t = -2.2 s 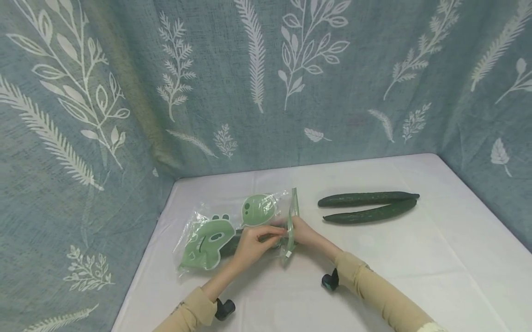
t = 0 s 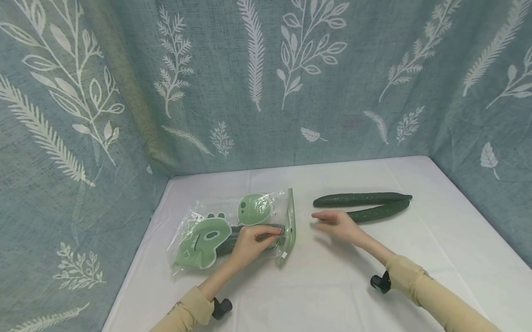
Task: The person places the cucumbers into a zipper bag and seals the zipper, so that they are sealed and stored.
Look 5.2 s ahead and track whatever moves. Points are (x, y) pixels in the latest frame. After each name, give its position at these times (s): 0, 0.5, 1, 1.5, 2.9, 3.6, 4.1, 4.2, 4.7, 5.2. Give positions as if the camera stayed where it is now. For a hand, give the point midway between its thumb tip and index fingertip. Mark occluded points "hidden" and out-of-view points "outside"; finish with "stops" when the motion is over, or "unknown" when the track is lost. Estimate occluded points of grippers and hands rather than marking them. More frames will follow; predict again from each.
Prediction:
right hand: (303, 219) (315, 214) (337, 210) (353, 206) (364, 213) stops

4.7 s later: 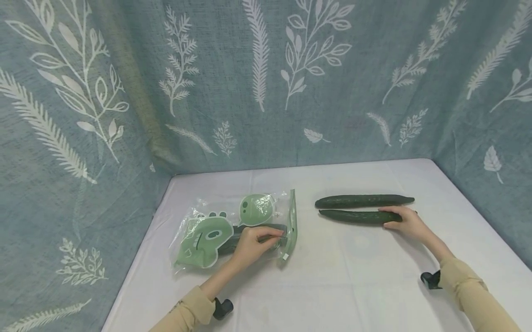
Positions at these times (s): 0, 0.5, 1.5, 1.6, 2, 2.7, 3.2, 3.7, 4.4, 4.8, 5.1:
curved dark green cucumber: (367, 217) (364, 216) (348, 218) (346, 218) (337, 220) (316, 218) (300, 216) (283, 216) (261, 216) (252, 216) (249, 216)
right hand: (366, 215) (364, 215) (349, 215) (347, 215) (339, 217) (318, 216) (303, 213) (288, 213) (274, 214) (268, 214) (264, 214)

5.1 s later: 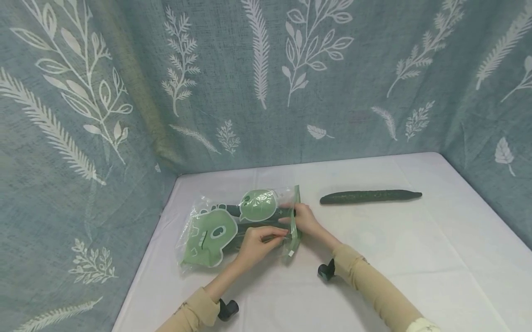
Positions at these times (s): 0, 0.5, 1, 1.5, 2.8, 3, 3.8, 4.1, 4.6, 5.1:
curved dark green cucumber: (253, 214) (241, 215) stops
right hand: (269, 212) (258, 209) (251, 207) (253, 207) (282, 208) (284, 207) (303, 206) (318, 200) (345, 190) (369, 188)

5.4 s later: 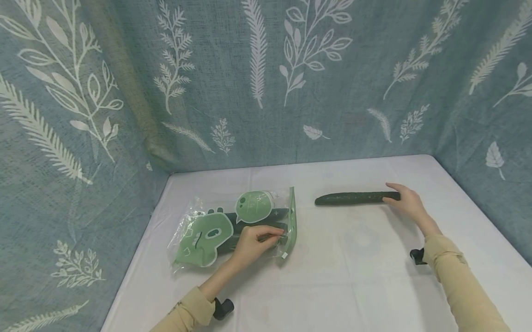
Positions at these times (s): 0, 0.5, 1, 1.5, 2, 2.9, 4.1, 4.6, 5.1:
straight dark green cucumber: (365, 197) (365, 198) (366, 203) (366, 203) (367, 202) (359, 198) (319, 201) (300, 201) (279, 205)
right hand: (370, 191) (368, 195) (367, 201) (368, 201) (369, 200) (362, 197) (327, 200) (307, 200) (286, 202)

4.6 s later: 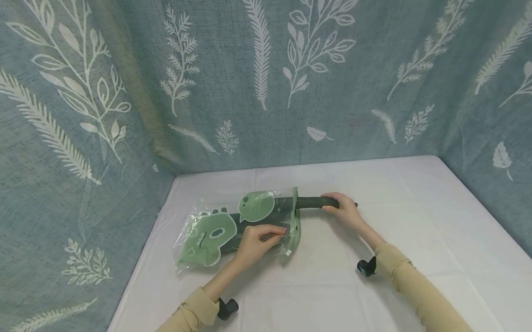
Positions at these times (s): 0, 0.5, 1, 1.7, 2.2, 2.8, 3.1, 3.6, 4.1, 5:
clear zipper bag with green dinosaur print: (239, 228) (239, 228) (239, 228) (239, 229) (239, 230) (240, 229) (241, 229) (243, 228) (242, 230) (251, 225)
straight dark green cucumber: (303, 202) (283, 206) (270, 209) (247, 208) (238, 210) (237, 209) (237, 209) (237, 209) (237, 209) (247, 207)
left hand: (273, 233) (273, 233) (272, 235) (272, 235) (273, 234) (276, 233) (277, 232) (281, 248) (283, 251) (273, 243)
right hand: (311, 200) (290, 202) (278, 204) (263, 202) (254, 200) (258, 201) (268, 201) (296, 188) (281, 191) (295, 195)

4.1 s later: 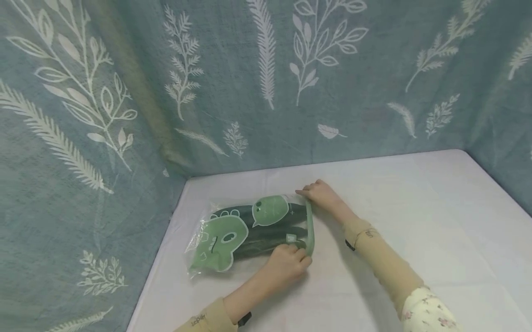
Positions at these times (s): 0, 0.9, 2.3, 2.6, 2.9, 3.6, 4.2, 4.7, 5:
clear zipper bag with green dinosaur print: (251, 233) (260, 229) (317, 189) (324, 189) (325, 189) (325, 191) (317, 193) stops
straight dark green cucumber: (248, 212) (256, 210) (361, 197) (364, 198) (365, 199) (361, 203) (359, 206) (361, 202) (361, 201)
left hand: (293, 257) (282, 249) (238, 151) (249, 147) (252, 148) (253, 149) (243, 150) stops
right hand: (291, 192) (307, 197) (375, 141) (381, 140) (372, 133) (255, 146) (298, 147) (347, 142) (364, 140)

